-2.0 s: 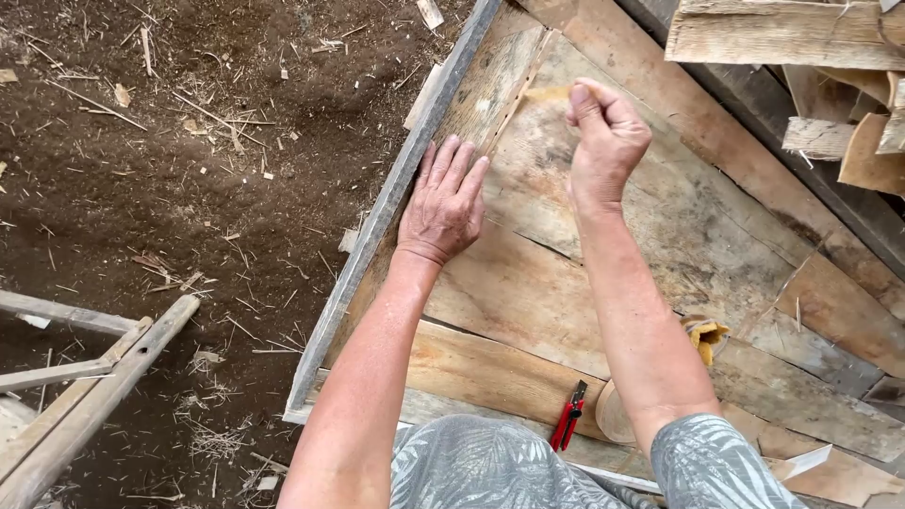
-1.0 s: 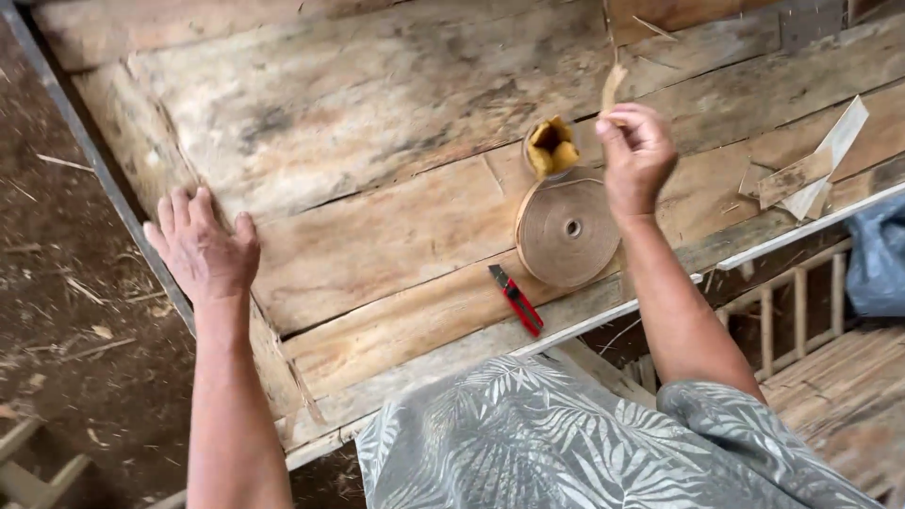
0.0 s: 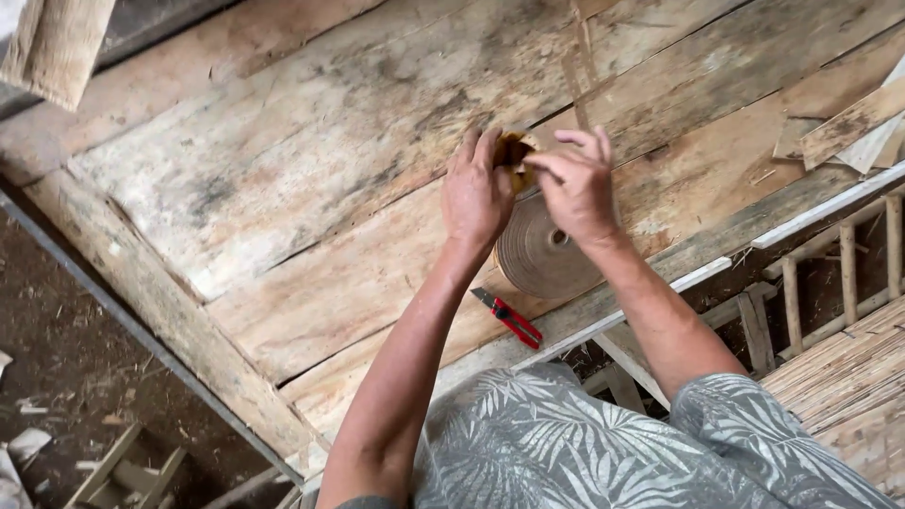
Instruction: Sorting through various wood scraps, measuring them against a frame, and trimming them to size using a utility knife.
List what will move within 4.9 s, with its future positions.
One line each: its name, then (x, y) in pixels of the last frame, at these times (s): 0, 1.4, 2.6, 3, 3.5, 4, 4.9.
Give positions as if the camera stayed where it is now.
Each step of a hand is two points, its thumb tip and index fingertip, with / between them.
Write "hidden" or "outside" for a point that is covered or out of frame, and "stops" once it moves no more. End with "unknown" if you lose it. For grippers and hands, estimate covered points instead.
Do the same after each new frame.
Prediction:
short strip of brown paper tape: (529, 153) hidden hidden hidden hidden hidden (494, 154)
left hand: (501, 173)/(498, 133) (519, 162)/(500, 117) (507, 155)/(502, 117) (512, 157)/(501, 119) (507, 156)/(498, 118) (501, 155)/(495, 112) (358, 225)/(351, 191)
right hand: (537, 168)/(528, 163) (520, 161)/(530, 135) (515, 156)/(519, 147) (516, 149)/(524, 141) (518, 150)/(525, 140) (521, 132)/(534, 133) (495, 135)/(502, 131)

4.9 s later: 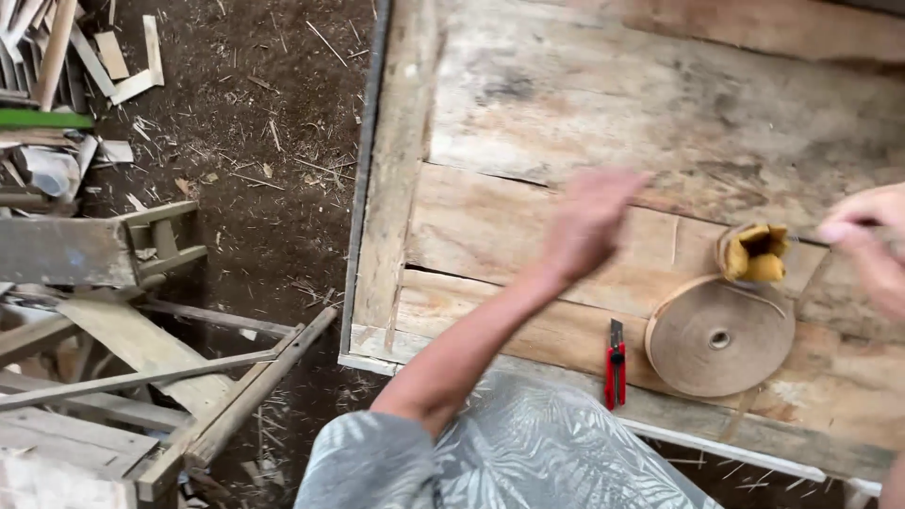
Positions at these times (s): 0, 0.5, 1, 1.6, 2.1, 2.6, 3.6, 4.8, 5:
short strip of brown paper tape: (806, 238) (433, 153) (436, 91) (439, 74) stops
left hand: (612, 203)/(648, 174) (422, 124)/(417, 102) (413, 131)/(414, 104) (436, 126)/(423, 95) (436, 123)/(419, 91) (439, 126)/(421, 92) (434, 126)/(422, 96) (407, 142)/(401, 105) (414, 143)/(406, 104)
right hand: (827, 224)/(830, 226) (445, 121)/(456, 121) (425, 45)/(437, 53) (431, 34)/(449, 38) (437, 33)/(448, 29) (434, 33)/(438, 12) (435, 74)/(432, 22) (436, 148)/(414, 107) (436, 139)/(412, 92)

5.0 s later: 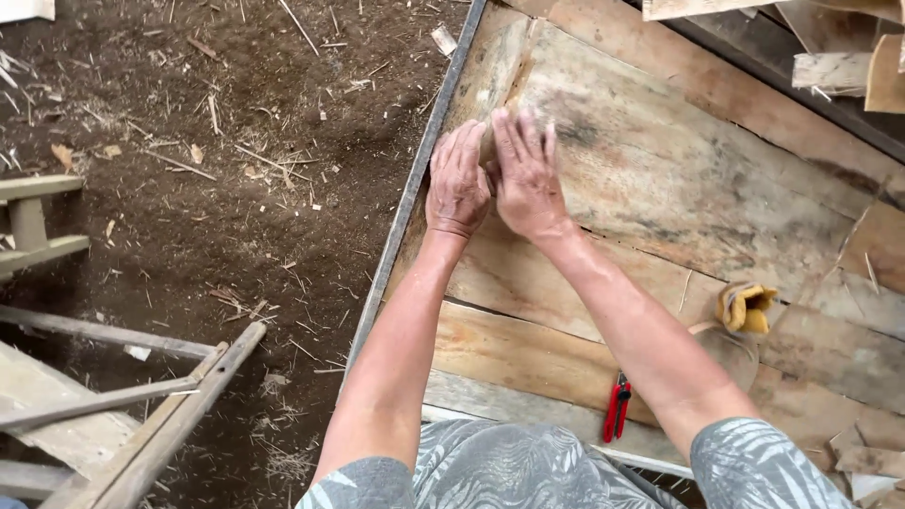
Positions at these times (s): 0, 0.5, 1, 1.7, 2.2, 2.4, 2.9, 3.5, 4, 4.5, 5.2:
left hand: (473, 164)/(483, 124) (468, 170)/(478, 125) (469, 162)/(480, 129) (469, 172)/(503, 137) (501, 170)/(506, 135) (513, 174)/(505, 139) (510, 170)/(501, 137) (510, 169)/(504, 137) stops
right hand: (501, 164)/(494, 112) (497, 108)/(520, 60) (504, 214)/(516, 171) (492, 280)/(507, 242) (724, 325)/(758, 318) (723, 321)/(769, 309) (741, 313)/(741, 309) (770, 321)/(782, 308) (724, 303)/(743, 296) (739, 310)/(774, 299) (731, 310)/(759, 302)

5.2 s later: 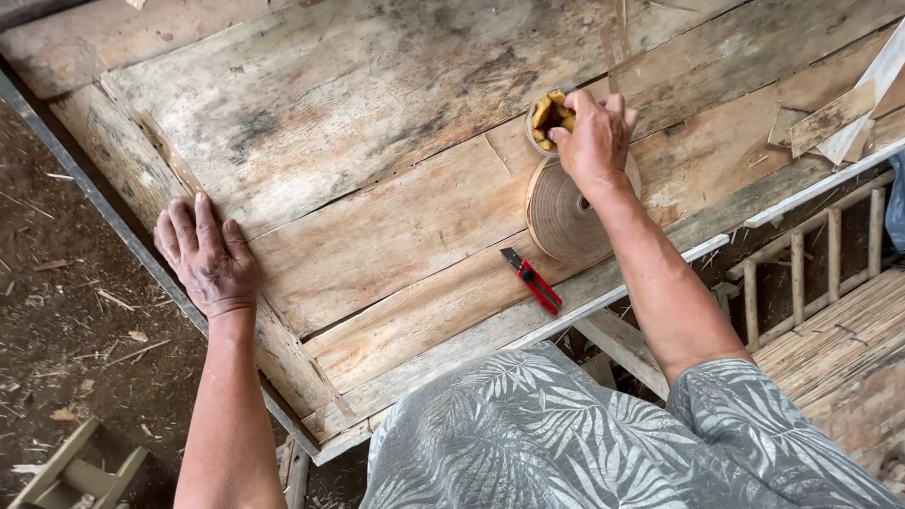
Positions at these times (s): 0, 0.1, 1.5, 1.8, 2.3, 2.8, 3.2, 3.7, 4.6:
left hand: (227, 220)/(199, 197) (222, 224)/(198, 201) (224, 234)/(200, 200) (227, 234)/(200, 200) (205, 212)/(203, 204) (207, 234)/(196, 207) (219, 231)/(197, 200) (246, 271)/(238, 238) (237, 256)/(214, 235)
right hand: (552, 134)/(565, 109) (551, 126)/(559, 104) (548, 136)/(546, 116) (539, 143)/(537, 143) (542, 161)/(536, 137) (463, 344)/(448, 323) (471, 330)/(454, 318) (478, 331)/(461, 320) (472, 337)/(452, 328)

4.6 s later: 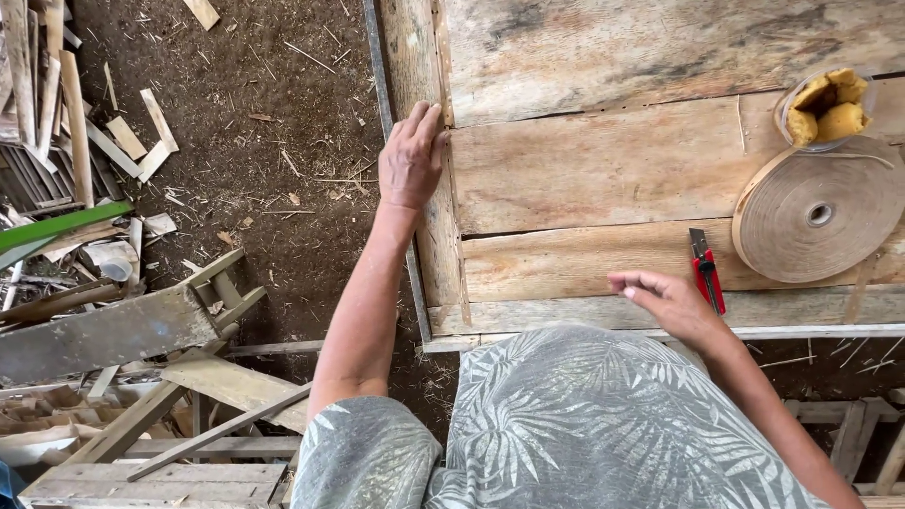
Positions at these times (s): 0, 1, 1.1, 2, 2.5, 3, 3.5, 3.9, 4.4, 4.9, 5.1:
left hand: (446, 133)/(436, 108) (433, 117)/(439, 104) (435, 117)/(439, 102) (436, 112)/(438, 101) (426, 123)/(434, 106) (423, 125)/(434, 102) (422, 123)/(436, 97) (422, 121)/(438, 96) (426, 125)/(444, 101) (436, 156)/(452, 117) (434, 157)/(448, 113)
right hand: (629, 292)/(610, 277) (460, 148)/(450, 122) (458, 151)/(448, 119) (447, 101)/(453, 100) (448, 110)/(454, 109) (442, 102)/(450, 110) (444, 107)/(458, 99) (444, 106)/(453, 102) (490, 119)/(489, 113) (512, 136)/(513, 123) (546, 163)/(545, 148)

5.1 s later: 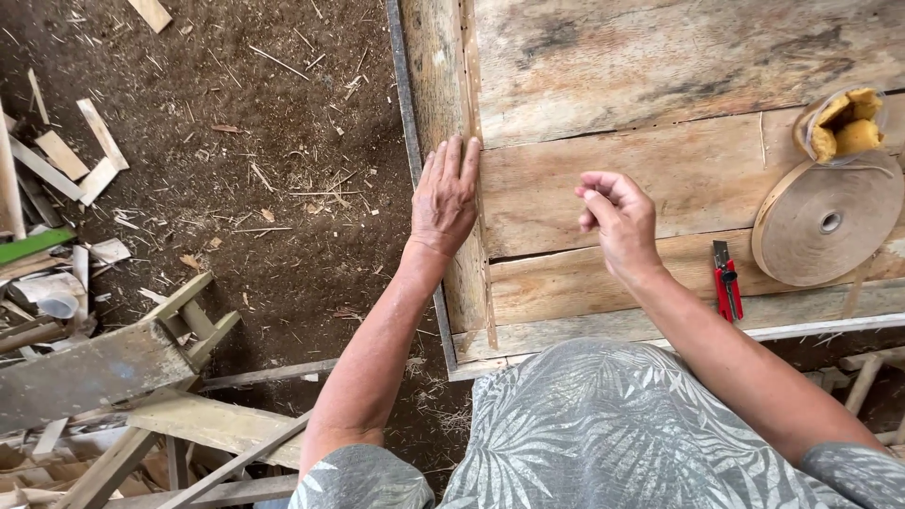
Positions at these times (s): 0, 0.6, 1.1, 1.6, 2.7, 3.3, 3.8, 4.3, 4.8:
left hand: (460, 185)/(475, 140) (456, 180)/(475, 137) (463, 174)/(477, 135) (468, 183)/(478, 143) (510, 182)/(480, 146) (480, 231)/(474, 202) (522, 187)/(479, 142) (514, 104)/(462, 54) (564, 154)/(533, 107)
right hand: (587, 193)/(584, 178) (626, 225)/(624, 208) (636, 231)/(633, 214) (647, 262)/(644, 246) (648, 305)/(642, 287) (637, 333)/(634, 310) (638, 328)/(634, 308) (649, 314)/(641, 293) (636, 305)/(631, 287)

